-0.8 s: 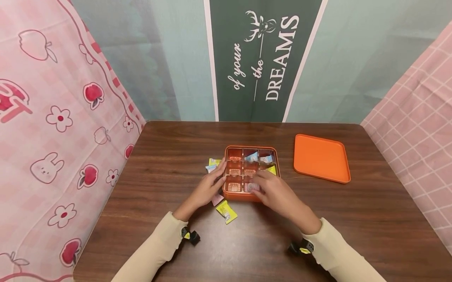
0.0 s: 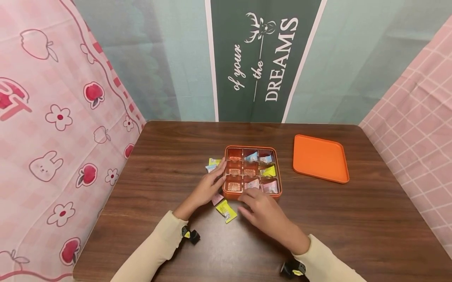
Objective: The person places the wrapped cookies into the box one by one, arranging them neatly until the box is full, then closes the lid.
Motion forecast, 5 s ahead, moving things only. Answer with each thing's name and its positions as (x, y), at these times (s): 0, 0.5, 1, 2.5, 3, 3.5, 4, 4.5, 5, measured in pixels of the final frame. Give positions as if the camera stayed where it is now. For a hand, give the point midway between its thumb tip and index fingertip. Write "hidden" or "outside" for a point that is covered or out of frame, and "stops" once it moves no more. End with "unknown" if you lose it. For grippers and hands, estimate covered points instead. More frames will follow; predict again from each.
right hand: (243, 207) (238, 215) (235, 216) (229, 216) (230, 215) (226, 217) (229, 215) (232, 214) (237, 214)

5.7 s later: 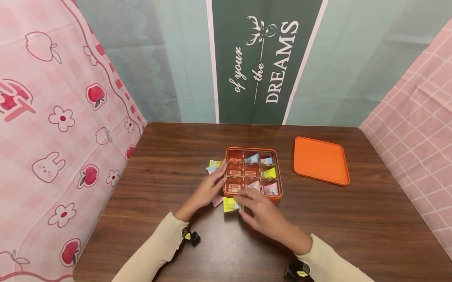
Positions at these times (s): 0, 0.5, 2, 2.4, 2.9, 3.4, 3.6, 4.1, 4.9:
yellow wrapped cookie: (232, 205) (239, 188) (250, 171) (251, 169) (253, 169) stops
right hand: (240, 207) (248, 191) (258, 173) (259, 170) (259, 169) (255, 171) (255, 171) (253, 174) (263, 166)

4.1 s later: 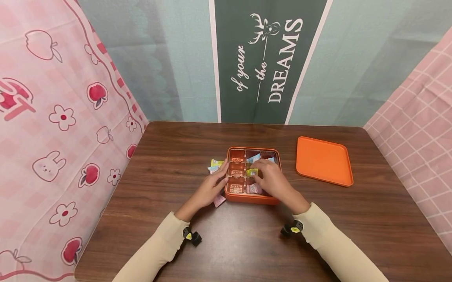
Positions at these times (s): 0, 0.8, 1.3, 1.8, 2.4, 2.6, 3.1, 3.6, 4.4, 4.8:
right hand: (255, 174) (265, 166) (279, 162) (283, 163) stops

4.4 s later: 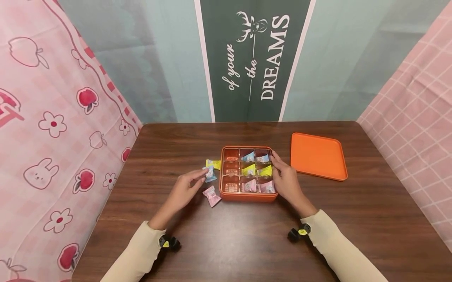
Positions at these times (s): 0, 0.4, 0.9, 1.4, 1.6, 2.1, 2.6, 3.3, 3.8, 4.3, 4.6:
pink wrapped cookie: (212, 196) (212, 196) (213, 200) (213, 202) (215, 204) (217, 208) (217, 210) (217, 210) (220, 209) (224, 206) (224, 200)
left hand: (210, 176) (213, 188) (217, 199) (217, 202) (218, 203) (222, 210) (224, 213) (223, 214) (226, 213) (227, 210) (228, 204)

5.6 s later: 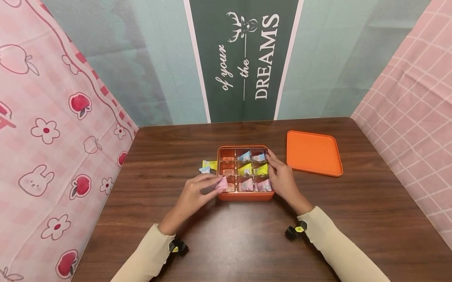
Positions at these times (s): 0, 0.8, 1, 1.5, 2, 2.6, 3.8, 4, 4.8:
left hand: (225, 187) (232, 185) (233, 186) (234, 186) (234, 185) (234, 186) (222, 182) (219, 180) (210, 176)

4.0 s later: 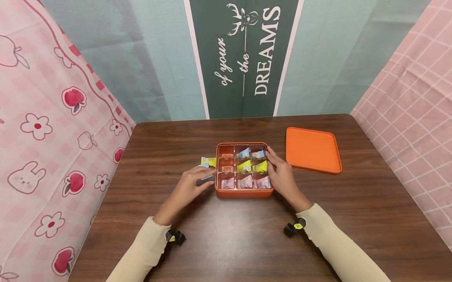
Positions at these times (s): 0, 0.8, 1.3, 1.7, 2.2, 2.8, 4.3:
blue wrapped cookie: (205, 172) (205, 172) (207, 174) (207, 175) (206, 176) (206, 176) (217, 157)
left hand: (218, 178) (209, 174) (207, 173) (207, 174) (208, 177) (208, 177) (218, 158)

